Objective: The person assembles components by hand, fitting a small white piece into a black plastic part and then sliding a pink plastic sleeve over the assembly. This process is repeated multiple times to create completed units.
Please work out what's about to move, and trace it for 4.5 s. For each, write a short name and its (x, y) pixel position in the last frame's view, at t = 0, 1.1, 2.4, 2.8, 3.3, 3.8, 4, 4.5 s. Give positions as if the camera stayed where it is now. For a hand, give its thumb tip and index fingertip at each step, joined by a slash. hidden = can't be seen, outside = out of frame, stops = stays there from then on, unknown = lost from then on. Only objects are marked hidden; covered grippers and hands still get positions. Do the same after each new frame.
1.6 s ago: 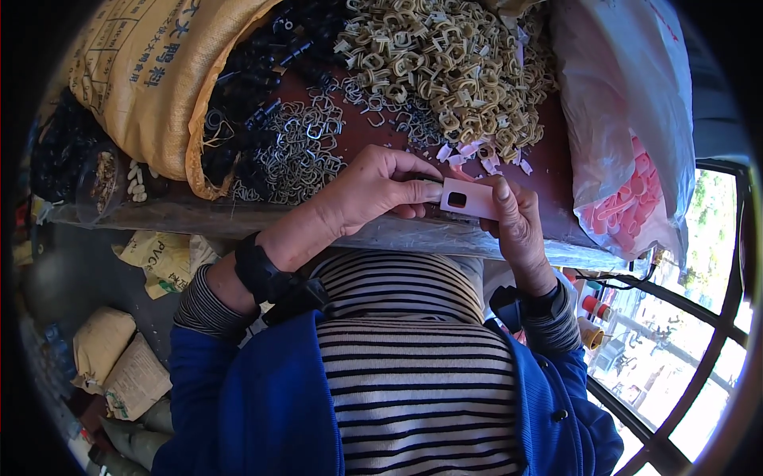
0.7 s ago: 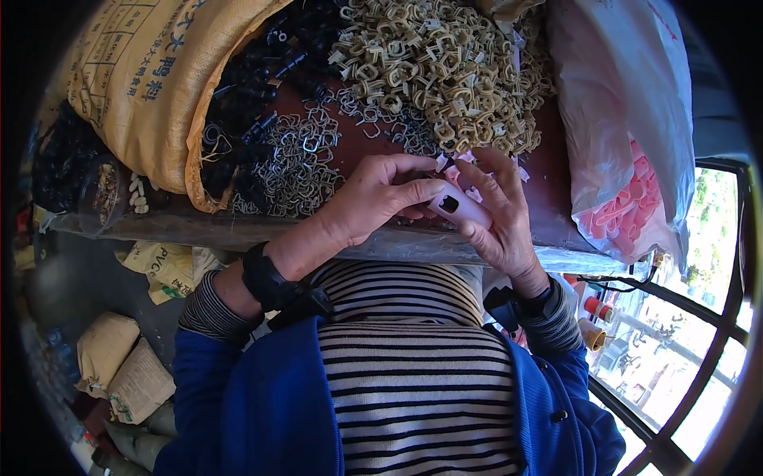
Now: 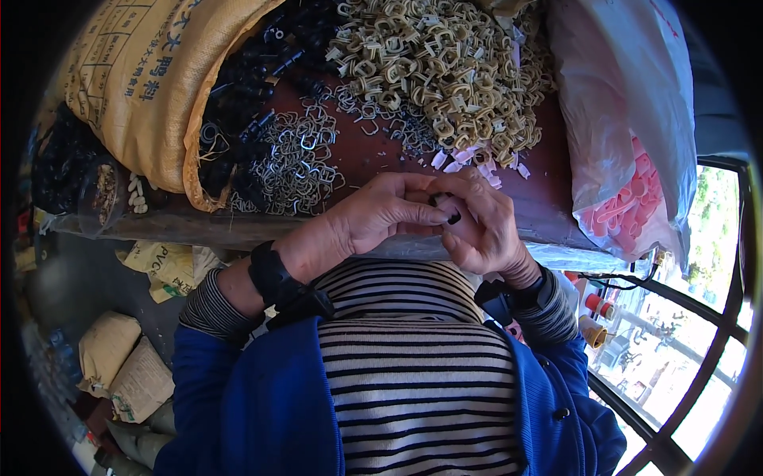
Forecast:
pink plastic sleeve with black insert: (459, 223) (441, 238) hidden hidden hidden hidden hidden hidden
tiny metal spring: hidden hidden (427, 166) (438, 173) (443, 182) hidden hidden hidden
left hand: (442, 210)/(453, 191) (487, 188)/(479, 165) (422, 165)/(419, 166) (433, 172)/(434, 172) (438, 181)/(444, 159) (277, 106)/(280, 79) (272, 106)/(279, 85) (333, 110)/(345, 102)
right hand: (450, 240)/(442, 184) (447, 261)/(432, 219) (451, 209)/(445, 197) (438, 184)/(429, 193) (436, 195)/(432, 197) (451, 193)/(455, 172) (446, 194)/(450, 168) (437, 191)/(442, 166)

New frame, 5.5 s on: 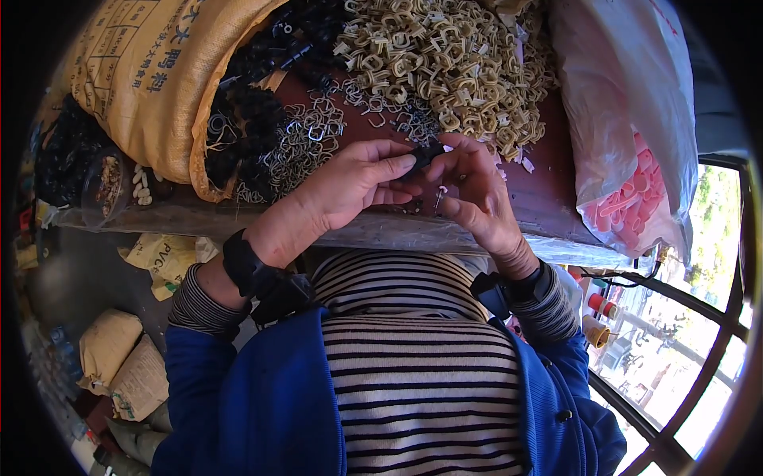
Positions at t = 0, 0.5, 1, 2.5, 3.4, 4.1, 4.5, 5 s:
black plastic part with stem: (423, 158) (435, 167) (441, 176) (386, 150) (415, 158) (418, 161) (417, 163) (418, 170)
tiny metal spring: hidden hidden hidden (398, 174) (430, 175) hidden hidden hidden
left hand: (404, 150)/(419, 152) (412, 159)/(428, 161) (423, 173)/(434, 180) (363, 153)/(382, 146) (390, 152)/(411, 150) (395, 162)/(412, 158) (394, 163)/(412, 162) (399, 169)/(415, 173)
right hand: (444, 204)/(443, 139) (431, 186)/(445, 131) (428, 190)/(430, 138) (405, 156)/(398, 148) (423, 166)/(415, 165) (429, 162)/(438, 162) (430, 172)/(439, 170) (426, 183)/(433, 178)

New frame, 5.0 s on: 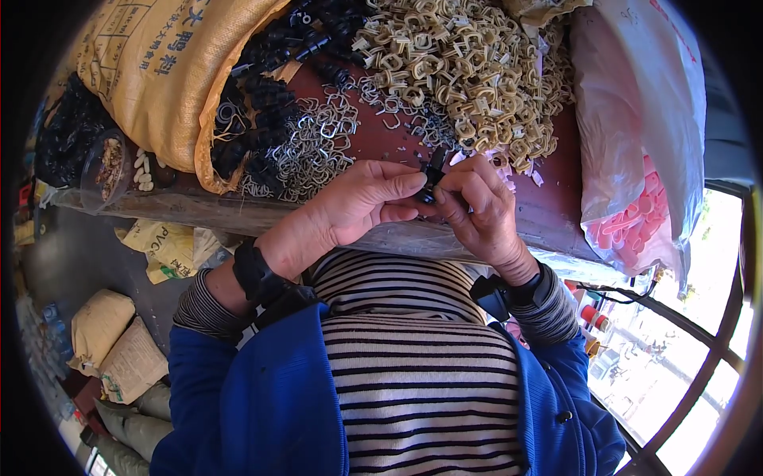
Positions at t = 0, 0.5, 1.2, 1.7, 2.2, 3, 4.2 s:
black plastic part with stem: (432, 177) (425, 174) (440, 165) (435, 165) (426, 161) (440, 190) (442, 192)
small off-white plastic clip: hidden hidden (465, 163) (449, 176) (447, 187) (442, 204) (443, 196)
left hand: (413, 175)/(428, 180) (412, 179)/(423, 181) (426, 168)/(437, 169) (412, 165)/(433, 165) (403, 165)/(422, 166) (422, 194)/(437, 185) (430, 188)/(440, 196)
right hand: (438, 192)/(446, 187) (476, 162)/(483, 155) (477, 159)/(471, 154) (454, 191)/(453, 162) (452, 206)/(444, 186) (456, 203)/(448, 197) (473, 198)/(477, 187)

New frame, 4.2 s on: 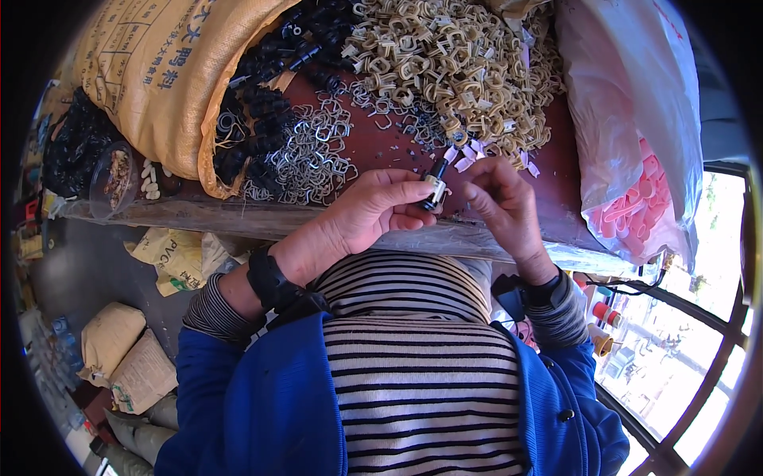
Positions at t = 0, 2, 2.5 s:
black plastic part with stem: (434, 186) hidden (426, 170)
small off-white plastic clip: (435, 190) hidden (427, 175)
right hand: (465, 190)/(469, 180) (475, 184)/(475, 172) (473, 175)/(478, 168)

